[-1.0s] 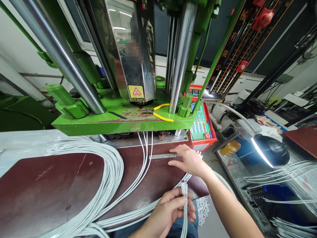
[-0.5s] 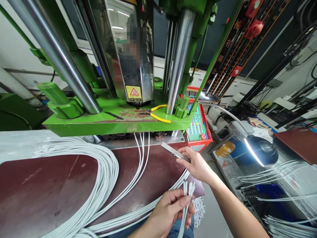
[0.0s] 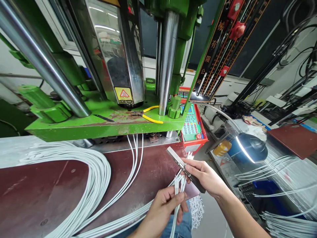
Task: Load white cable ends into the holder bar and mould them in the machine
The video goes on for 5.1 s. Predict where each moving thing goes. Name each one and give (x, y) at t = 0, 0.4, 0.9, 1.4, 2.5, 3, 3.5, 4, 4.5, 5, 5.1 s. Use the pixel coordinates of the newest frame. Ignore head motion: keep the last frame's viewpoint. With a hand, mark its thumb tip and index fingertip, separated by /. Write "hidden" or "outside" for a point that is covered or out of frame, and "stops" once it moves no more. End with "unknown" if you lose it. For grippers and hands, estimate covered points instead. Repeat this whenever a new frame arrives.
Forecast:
metal holder bar: (184, 169) (182, 172) (180, 170) (178, 173) (179, 172) (177, 172) (179, 170) (179, 171) stops
bunch of four white cables: (177, 202) (175, 205) (175, 204) (174, 206) (172, 204) stops
left hand: (186, 191)/(187, 204) (186, 192)/(186, 205) (186, 189)/(186, 207) (182, 190)/(178, 211) (177, 184)/(175, 196) (177, 183)/(175, 195) (169, 184)/(165, 198) (167, 182)/(161, 196) stops
right hand: (184, 166)/(177, 160) (182, 168)/(174, 162) (181, 169)/(174, 162) (179, 174)/(171, 168) (181, 172)/(172, 167) (179, 173)/(170, 168) (181, 170)/(173, 166) (181, 171)/(173, 167) stops

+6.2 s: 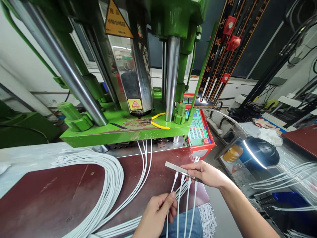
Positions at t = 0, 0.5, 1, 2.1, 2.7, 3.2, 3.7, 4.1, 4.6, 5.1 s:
metal holder bar: (182, 171) (171, 165) (165, 167) (161, 173) stops
metal holder bar: hidden hidden hidden hidden hidden (147, 141) (160, 174) (160, 177) (163, 181) (173, 187)
bunch of four white cables: (181, 205) (172, 199) (171, 195) (164, 206) stops
bunch of four white cables: (144, 177) (144, 177) (145, 172) (142, 165) (140, 164) (148, 177) (165, 210) (169, 215) (171, 224) (181, 227)
white plastic moulding runner: hidden hidden hidden hidden hidden (140, 145) (165, 178) (169, 181) (169, 187) (185, 186)
left hand: (177, 192)/(178, 210) (157, 181)/(160, 193) (140, 142)/(143, 144) (146, 143)/(150, 144) (146, 141)/(150, 143) (146, 166)/(159, 171) (150, 166)/(152, 178) (152, 169)/(151, 185) (158, 171)/(154, 188) (168, 175)/(165, 190)
right hand: (185, 172)/(178, 170) (177, 171)/(171, 167) (172, 166)/(168, 166) (154, 131)/(155, 127) unknown

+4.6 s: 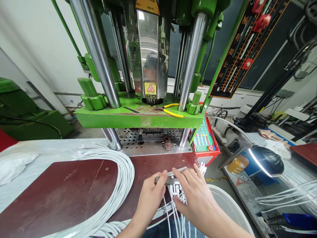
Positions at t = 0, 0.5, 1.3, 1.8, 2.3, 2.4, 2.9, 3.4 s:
metal holder bar: (173, 173) (173, 173) (173, 173) (173, 173) (173, 173) (173, 173) (173, 173) (164, 176)
metal holder bar: (172, 180) (181, 187) (200, 189) (196, 168) (179, 153) (168, 158) (162, 156) (167, 156)
bunch of four white cables: (172, 215) (172, 215) (172, 215) (172, 215) (172, 215) (172, 215) (172, 215) (174, 203)
bunch of four white cables: (180, 219) (189, 223) (201, 217) (201, 202) (114, 185) (21, 155) outside hidden
white plastic moulding runner: (177, 186) (193, 186) hidden hidden hidden hidden hidden hidden
left hand: (168, 171)/(163, 187) (177, 175)/(173, 189) (189, 172)/(188, 187) (201, 194)/(205, 199) (130, 182)/(145, 184) (59, 150)/(78, 151) (142, 187)/(135, 207) outside
right hand: (179, 194)/(172, 171) (193, 186)/(189, 187) (238, 200)/(234, 198) (195, 170)/(192, 172) (180, 156)/(179, 154) (171, 159)/(170, 158) (165, 158)/(164, 154) (170, 176)/(168, 173)

